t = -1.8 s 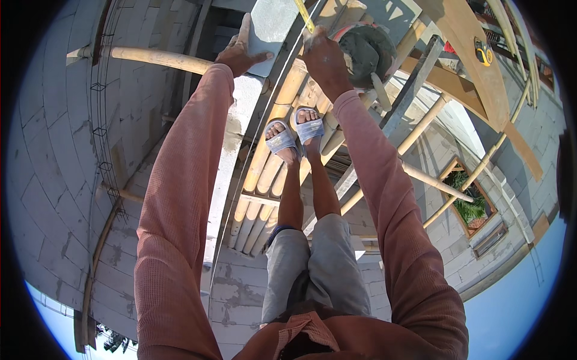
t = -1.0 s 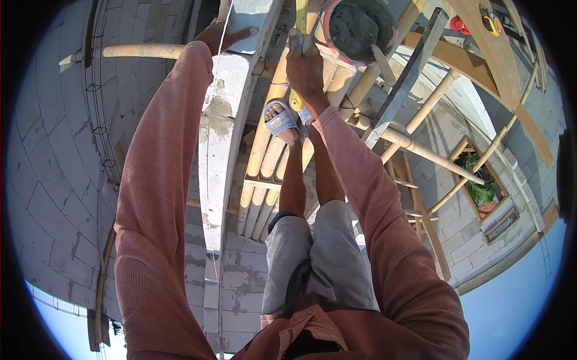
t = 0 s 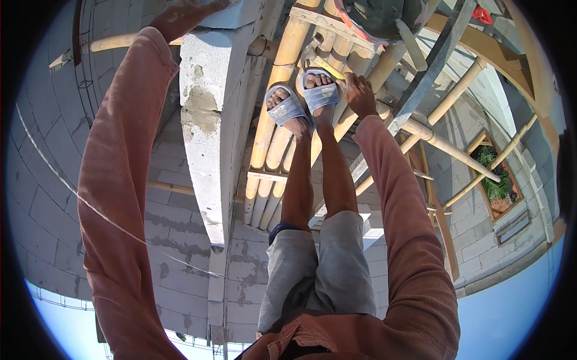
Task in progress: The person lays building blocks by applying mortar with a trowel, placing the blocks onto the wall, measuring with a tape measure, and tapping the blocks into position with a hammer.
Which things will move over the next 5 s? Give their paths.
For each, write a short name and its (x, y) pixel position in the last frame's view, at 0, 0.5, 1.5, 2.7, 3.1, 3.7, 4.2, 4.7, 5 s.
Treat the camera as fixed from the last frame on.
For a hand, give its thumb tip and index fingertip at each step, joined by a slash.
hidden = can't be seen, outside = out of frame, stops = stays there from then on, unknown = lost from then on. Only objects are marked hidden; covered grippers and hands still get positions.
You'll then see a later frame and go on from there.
wooden-handled mortar trowel: (399, 26) (401, 24) (396, 27) (242, 49) (244, 80) (242, 72) (430, 21) hidden outside
left hand: outside (233, 0)/outside (207, 3)/outside (302, 284)/(286, 266) (300, 279)/(288, 262) (303, 277)/(293, 261) (305, 277)/(295, 259) (311, 276)/(300, 260) (320, 274)/(311, 260)
right hand: (341, 83)/(347, 75) (397, 47)/(413, 40) (406, 33)/(408, 44) (284, 74)/(274, 82) (291, 100)/(289, 109) (296, 87)/(298, 107) (510, 119)/(507, 101) unknown

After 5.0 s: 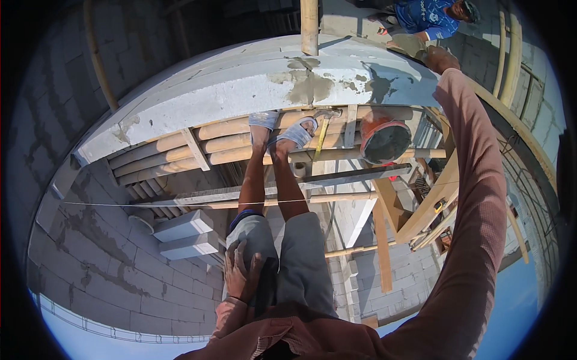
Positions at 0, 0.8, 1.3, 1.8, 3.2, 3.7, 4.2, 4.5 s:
wooden-handled mortar trowel: (410, 48) (371, 54) (461, 99) (393, 186) (351, 141) (336, 90) (348, 89) (362, 102)
left hand: (258, 257)/(243, 242) (260, 258)/(245, 242) (251, 256)/(237, 232) (239, 239)/(236, 199) (227, 228)/(236, 193) (227, 227)/(235, 194) (228, 227)/(237, 195) (230, 227)/(241, 195)
right hand: (426, 56)/(430, 52) (395, 62)/(396, 54) (497, 167)/(486, 145) (388, 198)/(395, 193) (336, 157)/(340, 153) (308, 102)/(317, 103) (328, 96)/(323, 95) (337, 113)/(339, 112)

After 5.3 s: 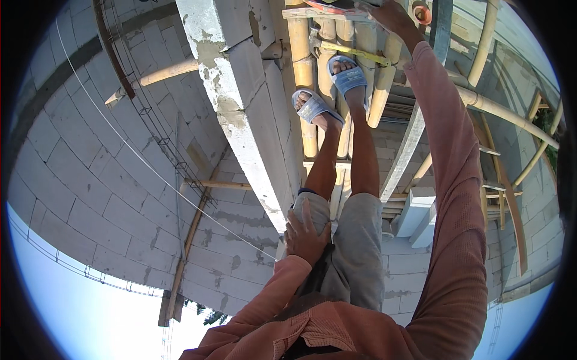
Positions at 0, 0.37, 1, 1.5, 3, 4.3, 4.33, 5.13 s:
wooden-handled mortar trowel: (347, 4) (338, 15) (263, 51) (227, 73) (264, 82) (279, 116) (277, 116) (247, 91)
right hand: (366, 13)/(369, 7) (359, 41)/(355, 32) (274, 70)/(283, 73) (240, 116)/(247, 107) (278, 115)/(285, 102) (288, 145)/(284, 146) (289, 144)/(284, 146) (250, 119)/(252, 117)

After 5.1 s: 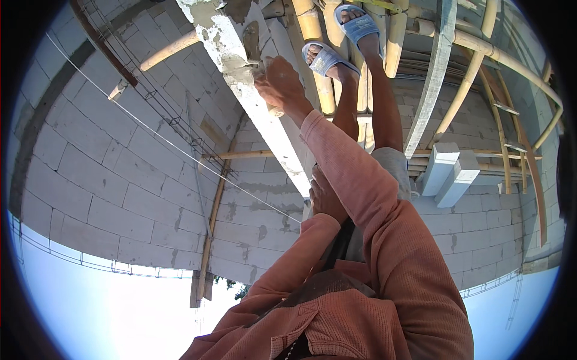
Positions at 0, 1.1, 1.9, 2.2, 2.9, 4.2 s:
wooden-handled mortar trowel: (252, 47) (266, 2) (242, 36) (227, 29) (247, 63) outside
left hand: (351, 188)/(325, 168) (356, 180)/(329, 157) (356, 179)/(328, 156) (362, 179)/(334, 158) (370, 172)/(341, 152) (319, 95)/(286, 92)
right hand: (260, 75)/(261, 73) (286, 14)/(284, 19) (274, 67)/(276, 49) (275, 72)/(265, 48) (306, 85)/(294, 67) outside

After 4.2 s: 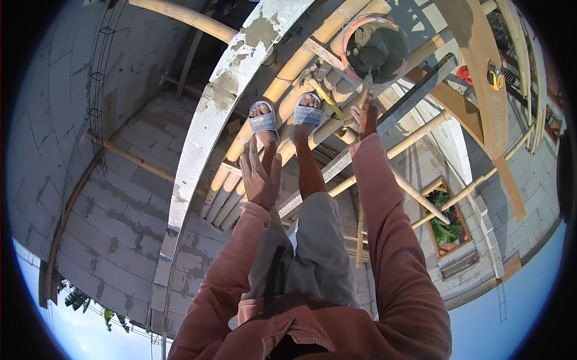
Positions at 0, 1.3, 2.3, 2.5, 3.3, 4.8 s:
yellow-handled claw hammer: (325, 95) (302, 97) (283, 70) (290, 67) (321, 134) (343, 147)
right hand: (370, 94)/(365, 95) (296, 103)/(289, 111) (285, 61)/(273, 75) (291, 63)/(278, 73) (324, 132)/(315, 149) (344, 154)/(334, 163)

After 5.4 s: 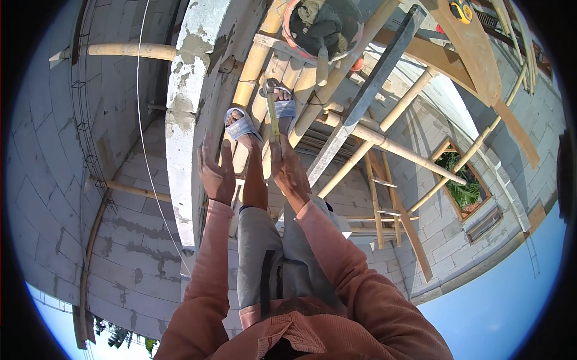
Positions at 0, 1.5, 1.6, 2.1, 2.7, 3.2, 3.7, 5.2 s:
yellow-handled claw hammer: (273, 121) (289, 156) (286, 160) (277, 181) (278, 181) (279, 180) (288, 154) (284, 69)
left hand: (227, 146)/(210, 135) (238, 224)/(238, 214) (229, 236)/(225, 226) (238, 250)/(240, 244) (217, 254)/(221, 246) (223, 274)/(227, 260) (38, 208)/(55, 155) (278, 249)/(247, 221)
right hand: (271, 139)/(272, 141) (290, 169)/(291, 168) (285, 170)/(284, 171) (277, 202)/(287, 193) (276, 201)/(286, 195) (275, 196)/(279, 195) (282, 175)/(288, 169) (299, 91)/(302, 83)

